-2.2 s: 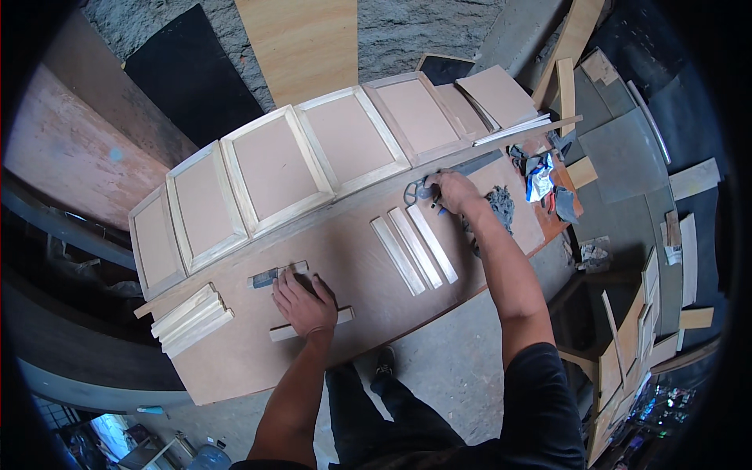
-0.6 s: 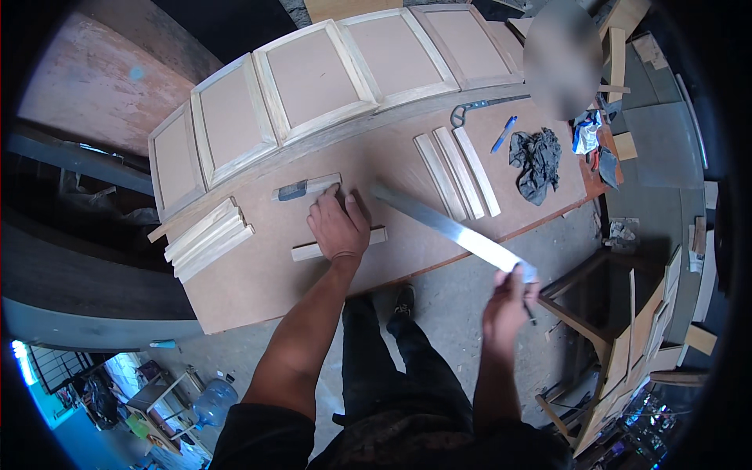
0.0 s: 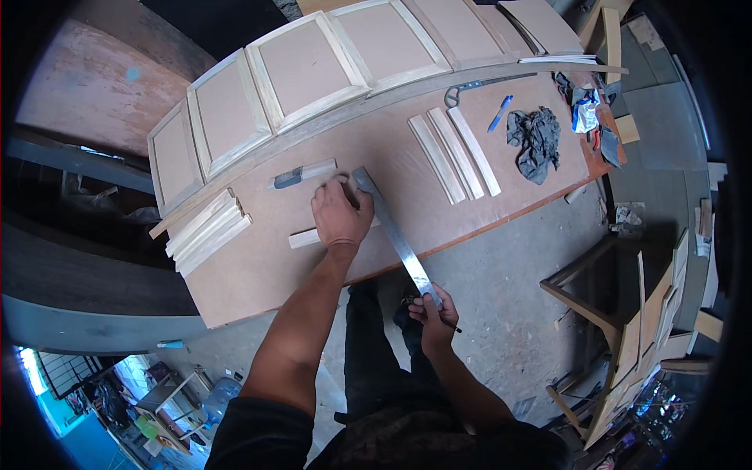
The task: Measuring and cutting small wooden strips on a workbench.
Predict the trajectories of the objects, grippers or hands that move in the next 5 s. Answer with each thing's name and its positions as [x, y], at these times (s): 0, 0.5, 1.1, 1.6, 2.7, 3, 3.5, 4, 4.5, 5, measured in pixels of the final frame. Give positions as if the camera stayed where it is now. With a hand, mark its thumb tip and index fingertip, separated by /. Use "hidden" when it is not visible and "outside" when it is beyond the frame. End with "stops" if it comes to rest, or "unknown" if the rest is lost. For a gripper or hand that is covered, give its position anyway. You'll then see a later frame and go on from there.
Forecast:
steel ruler: [397, 239] [386, 233] [394, 232] [395, 231] [394, 230] [392, 229] [392, 229] [399, 205] [404, 192] [404, 192]
black pencil: [449, 324] [437, 318] [436, 324] [437, 326] [441, 327] [441, 318] [431, 319] [445, 294] [486, 294] [420, 233]
left hand: [359, 193]/[345, 179] [365, 198]/[350, 180] [363, 198]/[349, 179] [366, 193]/[352, 173] [369, 191]/[360, 170] [365, 192]/[358, 171] [364, 194]/[358, 173] [360, 195]/[349, 172] stops
right hand: [428, 295]/[431, 284] [411, 300]/[407, 290] [414, 301]/[413, 288] [416, 300]/[415, 290] [415, 302]/[415, 289] [410, 300]/[409, 289] [408, 300]/[402, 304] [431, 269]/[420, 276] [472, 266]/[459, 266] [398, 225]/[398, 215]

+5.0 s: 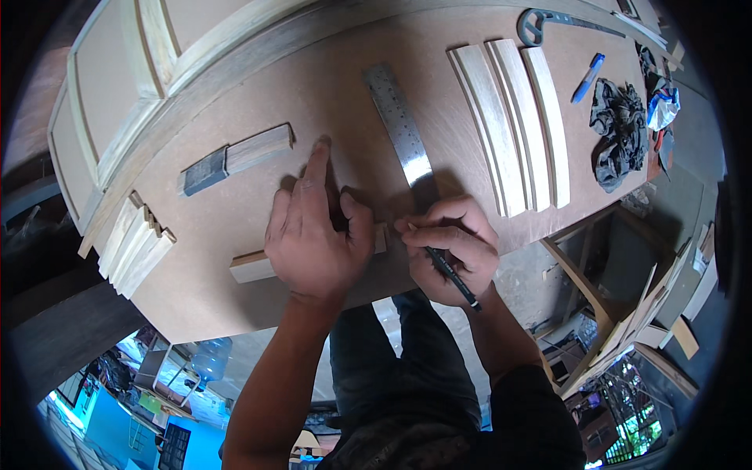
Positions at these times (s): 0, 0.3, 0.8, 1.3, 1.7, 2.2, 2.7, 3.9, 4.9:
steel ruler: [408, 147] [408, 147] [408, 147] [408, 147] [408, 147] [408, 147] [408, 147] [406, 147] [369, 183]
black pencil: [447, 270] [443, 258] [440, 261] [432, 268] [431, 271] [433, 270] [452, 254] hidden hidden
thin flat wooden strip: [308, 255] [308, 250] [307, 245] [310, 244] [311, 245] [311, 245] [312, 261] [239, 243] [192, 300]
pale wooden strip: hidden hidden hidden hidden hidden hidden hidden [319, 231] [284, 226]
left hand: [339, 199]/[321, 145] [339, 203]/[320, 153] [342, 203]/[320, 154] [341, 202]/[320, 155] [340, 203]/[319, 154] [338, 202]/[319, 154] [350, 211]/[340, 160] [261, 237]/[242, 215] [357, 225]/[337, 169]
right hand: [408, 242]/[411, 234] [406, 241]/[414, 232] [398, 248]/[415, 239] [394, 254]/[413, 244] [392, 257]/[413, 248] [393, 256]/[415, 248] [412, 224]/[430, 223] [429, 245]/[432, 247] [392, 285]/[387, 269]

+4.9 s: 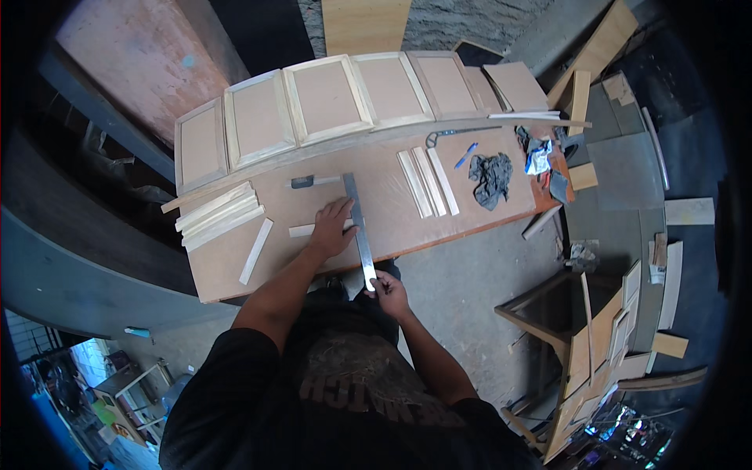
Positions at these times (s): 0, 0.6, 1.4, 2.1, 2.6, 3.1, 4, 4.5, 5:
right hand: [371, 279]/[369, 272] [367, 284]/[363, 277] [366, 284]/[370, 263] [362, 291]/[370, 262] stops

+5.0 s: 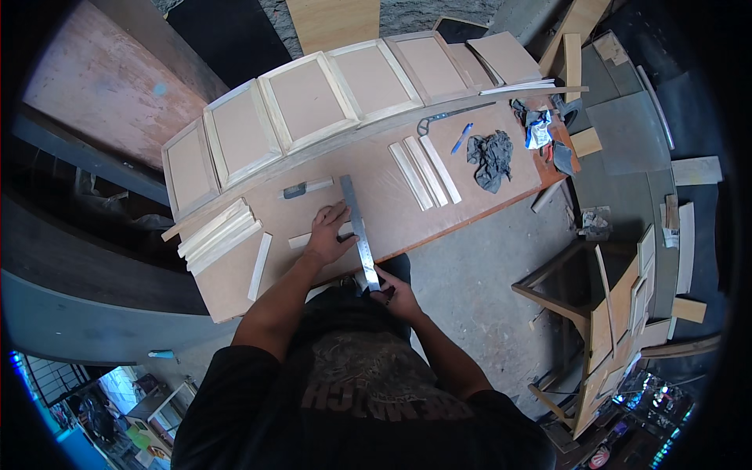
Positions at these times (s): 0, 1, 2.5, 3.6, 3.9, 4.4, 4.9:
right hand: [373, 296]/[375, 268] [370, 216]/[371, 215] [376, 217]/[377, 218] [371, 218]/[374, 224] [374, 223]/[376, 229] [372, 212]/[374, 218] [371, 212]/[373, 218]

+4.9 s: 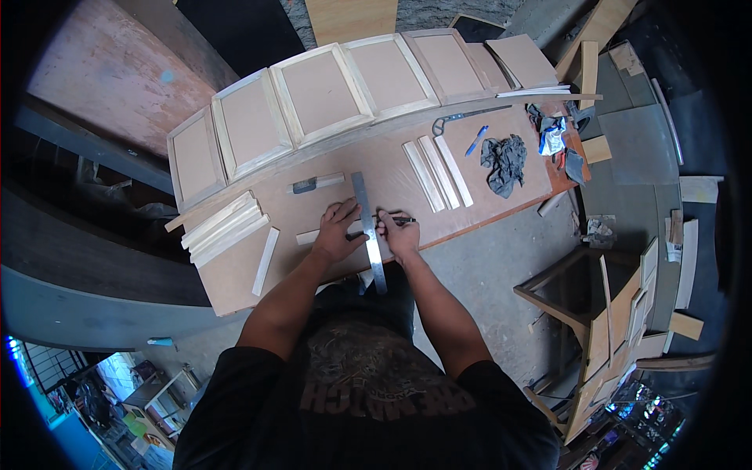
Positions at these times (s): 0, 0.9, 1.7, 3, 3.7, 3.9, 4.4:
steel ruler: [370, 233] [370, 233] hidden [372, 219] [497, 163] [489, 146] [483, 162]
black pencil: [399, 220] [402, 220] [400, 228] [475, 165] stops
right hand: [381, 211]/[383, 217] [384, 210]/[385, 217] [382, 221]/[384, 227] [381, 262]/[393, 250] [479, 193]/[493, 192] [474, 177]/[491, 173] [464, 192]/[477, 188]

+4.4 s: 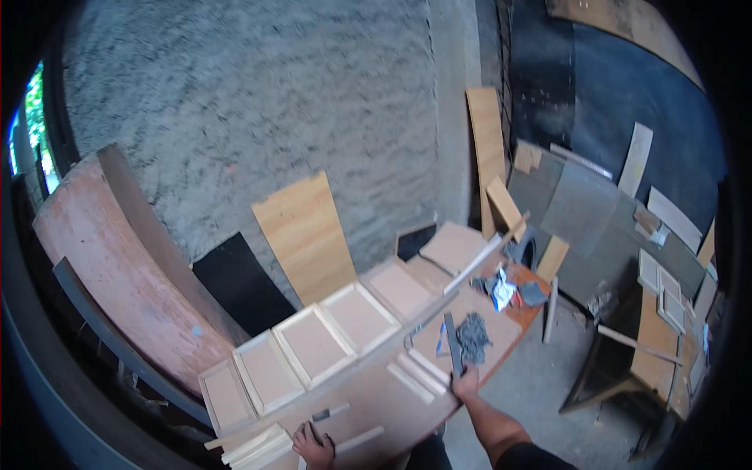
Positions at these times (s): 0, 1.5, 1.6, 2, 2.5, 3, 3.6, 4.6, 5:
small hacksaw with grey handle: [419, 325] [419, 325] [419, 325] [419, 321] [441, 349] [446, 383] [410, 412] [396, 441] [399, 445]
thin flat wooden strip: hidden [305, 454] [305, 452] [315, 440] [350, 408] [389, 391] stops
left hand: [328, 437]/[308, 421] outside/[298, 464] [308, 469]/[300, 463] [322, 458]/[315, 453] [355, 418]/[359, 416] [387, 399]/[379, 393] [366, 440]/[366, 425] [381, 431]/[380, 423] [382, 431]/[381, 424]
right hand: [453, 372]/[463, 364] [414, 338]/[422, 337] [413, 338]/[421, 337] [413, 338]/[419, 335] [445, 363]/[441, 359] [459, 417]/[452, 402] [449, 432]/[462, 435] [419, 462]/[419, 450] [418, 466]/[417, 457]

